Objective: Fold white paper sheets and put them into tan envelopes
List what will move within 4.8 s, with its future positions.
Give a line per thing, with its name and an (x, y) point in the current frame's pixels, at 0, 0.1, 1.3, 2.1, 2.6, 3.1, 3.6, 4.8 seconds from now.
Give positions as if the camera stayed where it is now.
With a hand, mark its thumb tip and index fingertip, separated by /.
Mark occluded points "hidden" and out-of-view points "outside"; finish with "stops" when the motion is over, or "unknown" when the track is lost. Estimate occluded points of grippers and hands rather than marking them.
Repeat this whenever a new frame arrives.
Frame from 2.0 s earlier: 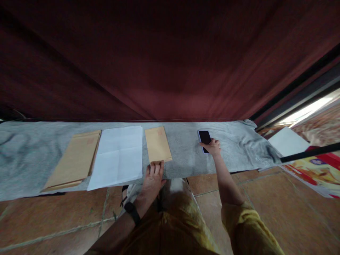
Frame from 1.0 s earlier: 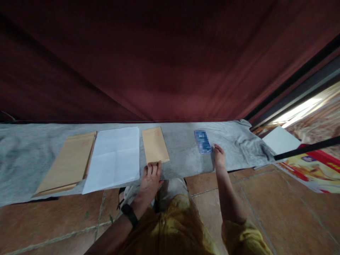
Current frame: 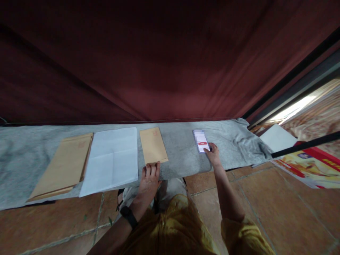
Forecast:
left hand: (158, 178)/(158, 162) (158, 178)/(159, 162) (158, 178)/(159, 163) (154, 178)/(155, 166) (154, 180)/(151, 167) (155, 180)/(152, 166) (155, 179)/(153, 165) (153, 179)/(156, 165)
right hand: (205, 149)/(207, 145) (206, 148)/(207, 145) (200, 148)/(210, 142) (160, 173)/(159, 163) (167, 169)/(166, 160) (197, 153)/(206, 146) (196, 143)/(207, 140) (164, 169)/(162, 159)

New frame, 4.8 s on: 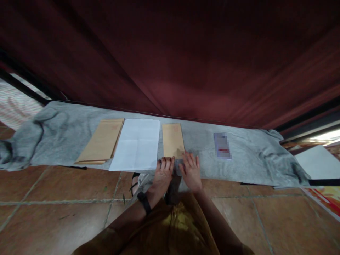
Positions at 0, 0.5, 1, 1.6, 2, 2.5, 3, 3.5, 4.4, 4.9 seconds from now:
small tan envelope: (173, 140) (173, 140) (173, 140) (173, 140) (174, 141) (185, 137) (200, 139) (201, 141) stops
left hand: (169, 171)/(174, 158) (168, 172)/(171, 160) (173, 171)/(178, 159) (170, 172)/(173, 161) (169, 172)/(173, 160) (172, 175)/(175, 160) (169, 179)/(175, 166) (172, 181)/(175, 166) stops
right hand: (182, 165)/(181, 155) (181, 167)/(181, 157) (181, 167)/(181, 157) (181, 167)/(180, 158) (183, 156)/(184, 152) (191, 153)/(191, 155) (207, 151)/(208, 154) (209, 154)/(211, 155) (201, 159)/(196, 154) (198, 157)/(195, 152)

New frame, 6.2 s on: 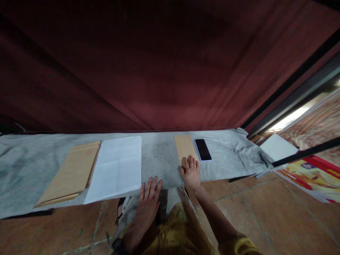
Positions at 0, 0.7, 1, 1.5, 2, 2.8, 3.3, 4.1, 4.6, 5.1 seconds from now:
creased white paper sheet: (117, 167) (117, 167) (117, 167) (117, 167) (117, 167) (116, 167) (122, 163) (172, 161) (165, 162) (160, 161)
left hand: (155, 198)/(161, 181) (158, 199)/(163, 183) (133, 193)/(126, 180) (114, 196)/(110, 184) (115, 195)/(110, 185) (119, 193)/(112, 184) (106, 193)/(98, 180) (144, 173)/(150, 168) (139, 173)/(145, 170) (142, 170)/(143, 167)
right hand: (182, 168)/(185, 159) (182, 168)/(186, 158) (174, 173)/(174, 163) (144, 184)/(138, 178) (145, 184)/(139, 180) (137, 182)/(135, 182) (144, 174)/(144, 175) (189, 182)/(190, 180) (184, 180)/(183, 179) (178, 175)/(177, 177)

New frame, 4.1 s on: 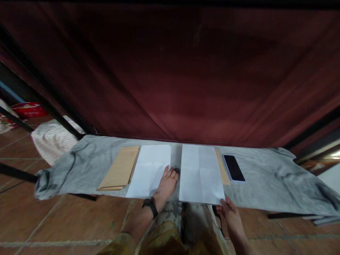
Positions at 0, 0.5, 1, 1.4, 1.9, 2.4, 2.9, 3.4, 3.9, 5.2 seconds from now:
small tan envelope: (222, 166) (222, 166) (222, 166) (222, 166) (222, 166) (222, 166) (214, 164) (219, 167) stops
creased white paper sheet: (200, 173) (194, 172) (188, 171) (187, 170) (185, 170) (187, 170) (187, 170) (189, 168) stops
left hand: (173, 180)/(178, 176) (169, 179)/(174, 177) (172, 176)/(172, 173) (173, 179)/(171, 172) (171, 179)/(169, 172) (174, 179)/(173, 173) (174, 178)/(173, 172) (178, 176)/(176, 171) (175, 177)/(177, 171) (187, 185)/(184, 173)
right hand: (220, 200)/(219, 198) (213, 196)/(211, 195) (207, 189)/(205, 191) (223, 187)/(222, 183) (230, 172)/(242, 167) (235, 174)/(249, 167) (224, 174)/(225, 174) (234, 177)/(232, 176) (207, 179)/(203, 174) (199, 191)/(198, 179)

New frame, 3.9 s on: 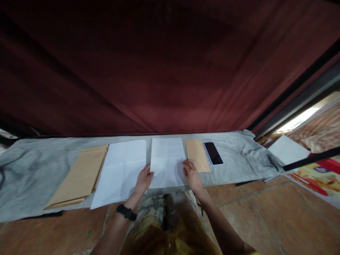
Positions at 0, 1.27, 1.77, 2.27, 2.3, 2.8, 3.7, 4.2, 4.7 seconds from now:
creased white paper sheet: (168, 161) (168, 161) (168, 161) (170, 163) (170, 164) (169, 173) (168, 164) (170, 166) (168, 160)
left hand: (153, 173)/(155, 166) (165, 178)/(162, 167) (164, 187)/(165, 175) (159, 181)/(158, 173) (159, 181)/(158, 173) (149, 187)/(156, 177) (152, 182)/(154, 167) (152, 180)/(155, 172) (152, 173)/(147, 162)
right hand: (185, 169)/(181, 164) (178, 182)/(177, 170) (183, 185)/(177, 176) (187, 179)/(186, 172) (187, 180)/(186, 172) (192, 191)/(188, 183) (200, 166)/(193, 164) (187, 176)/(188, 170) (187, 171)/(194, 159)

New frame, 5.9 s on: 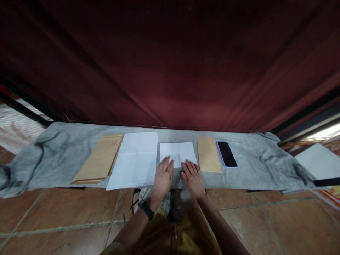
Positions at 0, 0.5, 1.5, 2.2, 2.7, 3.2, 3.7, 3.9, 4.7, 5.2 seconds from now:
left hand: (171, 169)/(174, 161) (180, 179)/(180, 168) (177, 179)/(172, 168) (177, 179)/(174, 167) (177, 180)/(173, 167) (177, 181)/(171, 168) (182, 180)/(179, 168) (180, 180)/(177, 168) (174, 179)/(168, 169) (169, 174)/(167, 168)
right hand: (184, 174)/(182, 164) (183, 175)/(179, 166) (185, 176)/(187, 166) (196, 175)/(199, 165) (200, 172)/(201, 164) (190, 176)/(191, 166) (190, 177)/(191, 167) (190, 177)/(191, 166) (187, 176)/(191, 166) (188, 175)/(192, 165)

